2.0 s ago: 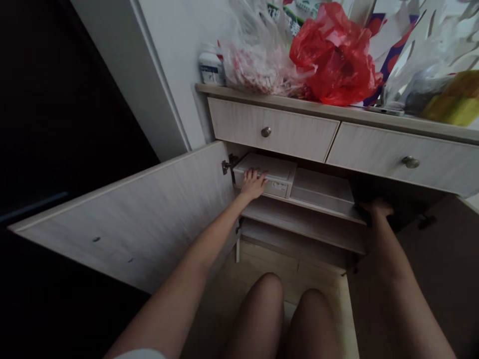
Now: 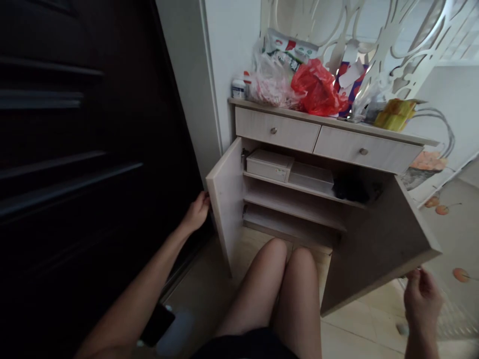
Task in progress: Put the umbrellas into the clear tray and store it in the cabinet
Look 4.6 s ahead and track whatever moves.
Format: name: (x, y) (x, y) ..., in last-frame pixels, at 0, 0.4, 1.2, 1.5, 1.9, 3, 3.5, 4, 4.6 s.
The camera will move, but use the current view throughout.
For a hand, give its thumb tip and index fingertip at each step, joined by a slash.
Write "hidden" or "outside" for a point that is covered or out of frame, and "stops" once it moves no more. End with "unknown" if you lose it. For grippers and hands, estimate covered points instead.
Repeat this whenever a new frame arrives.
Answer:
left-hinged wooden cabinet door: (228, 204) (260, 188) (268, 185) (267, 183) (267, 182) (267, 183) (267, 183) (267, 183) (264, 188)
right-hinged wooden cabinet door: (374, 249) (349, 216) (342, 202) (342, 201) (342, 200) (340, 203) stops
left hand: (212, 195)/(213, 196) (274, 192)/(274, 195) (300, 176)/(298, 177) (301, 174)/(299, 175) (301, 173)/(299, 173) (286, 164)/(290, 185) (291, 168)/(293, 188) (294, 170)/(293, 183) (292, 185)/(293, 188)
right hand: (406, 268)/(401, 263) (344, 224)/(342, 224) (310, 179)/(310, 181) (310, 177)/(310, 179) (309, 176)/(310, 177) (331, 172)/(322, 188) (326, 175)/(318, 189) (319, 174)/(314, 184) (313, 188)/(310, 192)

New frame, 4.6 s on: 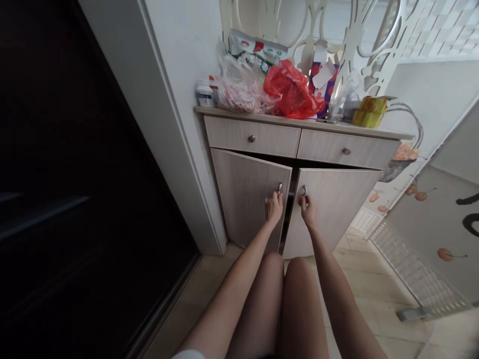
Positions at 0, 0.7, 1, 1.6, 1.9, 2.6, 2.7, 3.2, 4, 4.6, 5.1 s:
left-hinged wooden cabinet door: (250, 202) (213, 223) (199, 221) (173, 217) stops
right-hinged wooden cabinet door: (331, 211) (362, 240) (383, 250) (397, 246) stops
clear plastic tray: hidden (299, 183) (299, 183) (299, 183) (299, 183) (306, 182) (307, 183) (295, 236) (291, 252) (291, 253) hidden
dark patterned folded umbrella: hidden (329, 189) (329, 189) (329, 189) (329, 189) (329, 189) (329, 189) (329, 189) (329, 186) (323, 192) (293, 246)
left hand: (280, 195)/(281, 198) (195, 234)/(198, 235) unknown
right hand: (302, 196)/(299, 200) (380, 259)/(374, 258) (423, 276)/(416, 276) unknown

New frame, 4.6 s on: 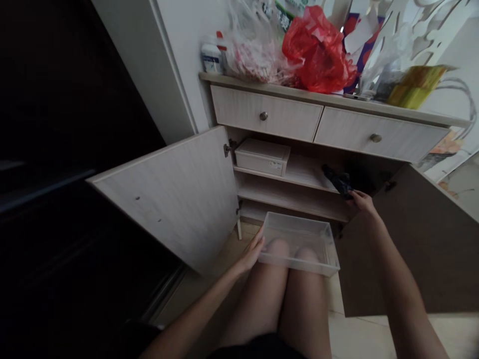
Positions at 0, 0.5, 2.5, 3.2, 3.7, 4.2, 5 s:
dark patterned folded umbrella: (338, 182) (301, 238) (297, 232) stops
navy folded umbrella: (358, 177) (358, 177) (304, 241) (297, 241) stops
black folded umbrella: (367, 182) (367, 182) (367, 182) (367, 182) (358, 181) (349, 181) (300, 256)
right hand: (347, 190)/(346, 190) (325, 242)/(320, 234) (328, 246)/(324, 240) (328, 212)/(323, 210) unknown

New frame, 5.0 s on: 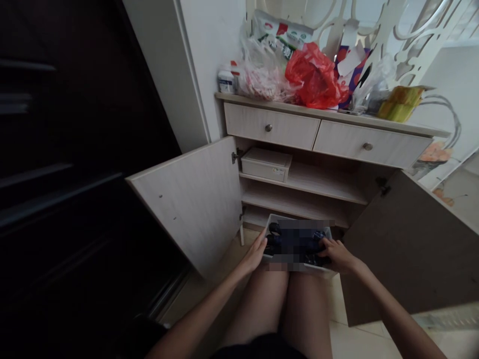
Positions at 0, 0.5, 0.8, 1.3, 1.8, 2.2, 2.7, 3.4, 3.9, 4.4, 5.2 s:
clear plastic tray: (298, 245) (297, 245) (296, 244) (296, 243) (298, 245) (335, 242) (332, 229) (294, 227) (303, 184) (303, 180) hidden
white plastic drawer case: (266, 165) (266, 165) (267, 163) (279, 170) (280, 174) (258, 190) (266, 207) (294, 222) (303, 178) (302, 174) (304, 165)
left hand: (267, 237)/(267, 227) (269, 227)/(269, 222) (270, 170)/(272, 163) (283, 168)/(279, 162) (259, 167)/(261, 175) (229, 187)/(235, 190) (233, 201)/(239, 201) (256, 217)/(262, 219) (275, 170)/(279, 177) (280, 173)/(275, 174) (286, 170)/(285, 169)

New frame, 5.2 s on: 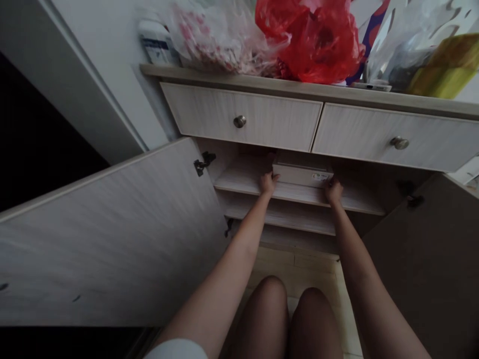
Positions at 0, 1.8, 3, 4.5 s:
left-hinged wooden cabinet door: (112, 244) (171, 257) (249, 204) (246, 207)
right-hinged wooden cabinet door: (430, 274) (402, 264) (356, 214) (366, 224)
left hand: (278, 176)/(277, 175) (124, 309)/(133, 294) (293, 204)/(291, 204) (287, 193)/(287, 186)
right hand: (325, 180)/(327, 183) outside/(461, 351) (314, 198)/(309, 200) (323, 198)/(321, 190)

